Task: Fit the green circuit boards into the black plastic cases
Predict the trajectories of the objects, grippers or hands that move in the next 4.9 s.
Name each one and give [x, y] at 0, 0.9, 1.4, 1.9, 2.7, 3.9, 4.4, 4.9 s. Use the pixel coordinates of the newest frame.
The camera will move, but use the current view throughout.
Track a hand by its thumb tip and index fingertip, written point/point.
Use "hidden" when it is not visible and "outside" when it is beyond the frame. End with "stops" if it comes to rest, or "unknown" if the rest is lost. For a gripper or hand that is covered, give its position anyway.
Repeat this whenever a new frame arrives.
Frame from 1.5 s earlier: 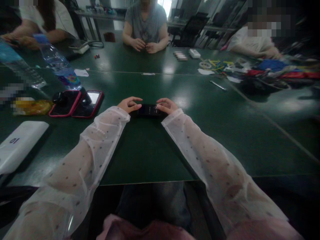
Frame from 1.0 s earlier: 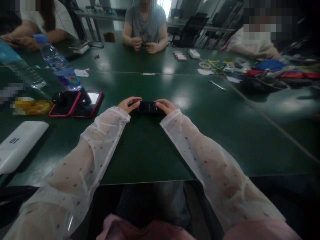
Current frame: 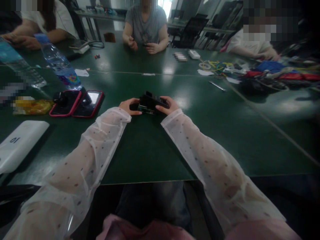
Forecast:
black plastic case: [154, 103] [164, 99] [164, 99] [164, 96] [149, 106] [148, 111] stops
left hand: [141, 114]/[140, 101] [141, 114]/[141, 102] [141, 113]/[141, 102] [141, 114]/[141, 102] [143, 109]/[141, 100] [143, 107]/[143, 102] [143, 107]/[143, 101] [141, 100]/[143, 101]
right hand: [156, 107]/[158, 98] [163, 102]/[170, 94] [163, 104]/[170, 96] [165, 102]/[171, 94] [152, 114]/[155, 103] [156, 107]/[155, 103] stops

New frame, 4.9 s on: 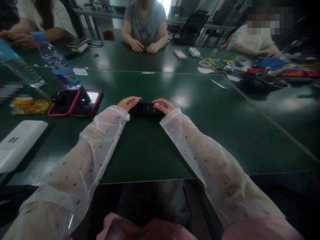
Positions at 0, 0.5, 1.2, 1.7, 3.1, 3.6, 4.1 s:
black plastic case: [147, 109] [147, 105] [148, 105] [159, 93] [165, 97] [165, 98] [151, 101]
left hand: [140, 98]/[142, 99] [139, 99]/[141, 95] [141, 112]/[140, 98] [139, 113]/[140, 100] [141, 113]/[139, 101] [141, 115]/[139, 103] [140, 116]/[138, 103]
right hand: [154, 104]/[152, 103] [155, 101]/[153, 102] [150, 112]/[154, 102] [162, 98]/[164, 92] [163, 104]/[172, 94] [165, 104]/[171, 96] [154, 108]/[158, 96]

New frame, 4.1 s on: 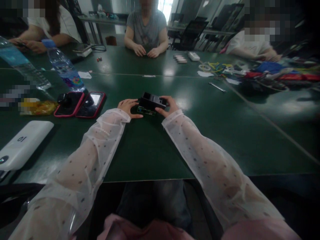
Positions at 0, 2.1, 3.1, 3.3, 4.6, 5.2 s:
black plastic case: [153, 103] [149, 111] [149, 106] [150, 107] [166, 100] [167, 100]
right hand: [155, 110]/[159, 98] [157, 106]/[156, 105] [155, 106]/[154, 104] [152, 115]/[155, 104] [169, 98]/[174, 94] [164, 104]/[173, 96]

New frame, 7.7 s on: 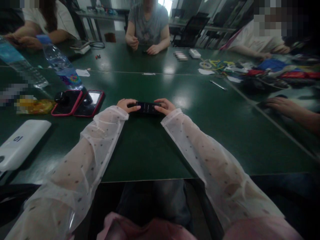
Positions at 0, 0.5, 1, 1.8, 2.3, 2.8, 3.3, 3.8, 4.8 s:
black plastic case: [147, 109] [148, 110] [148, 110] [148, 108] [148, 106] [148, 105] [159, 93] [166, 98] [166, 97]
right hand: [154, 107]/[155, 102] [155, 109]/[157, 103] [159, 103]/[158, 102] [158, 101]/[156, 104] [158, 99]/[156, 104] [150, 114]/[154, 103] [161, 99]/[164, 93] [165, 104]/[172, 95] [165, 103]/[172, 94]

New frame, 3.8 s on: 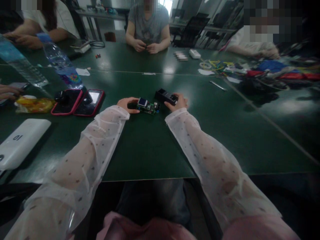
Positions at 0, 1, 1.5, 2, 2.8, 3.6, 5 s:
black plastic case: [166, 98] [167, 97] [166, 96] [152, 100] [148, 107] stops
left hand: [139, 113]/[141, 101] [139, 112]/[140, 102] [139, 112]/[140, 103] [139, 111]/[138, 103] [139, 102]/[139, 104] [142, 106]/[140, 106] [141, 104]/[140, 103]
right hand: [165, 103]/[172, 95] [165, 103]/[173, 94] [166, 102]/[172, 94] [155, 106]/[158, 96] [153, 115]/[153, 103] [157, 104]/[157, 102] [156, 104]/[158, 104]

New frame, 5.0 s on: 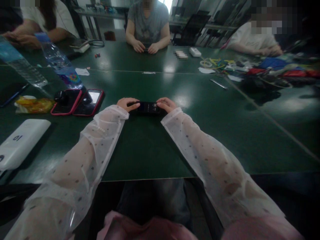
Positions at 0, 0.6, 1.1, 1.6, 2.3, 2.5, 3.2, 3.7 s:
black plastic case: [148, 107] [148, 106] [149, 105] [149, 105] [165, 94] [169, 92] [167, 97] [167, 97]
left hand: [140, 103]/[140, 103] [139, 100]/[138, 101] [139, 100]/[139, 102] [140, 111]/[137, 102] stops
right hand: [156, 104]/[158, 103] [156, 103]/[157, 104] [156, 101]/[157, 103] [151, 113]/[153, 102] unknown

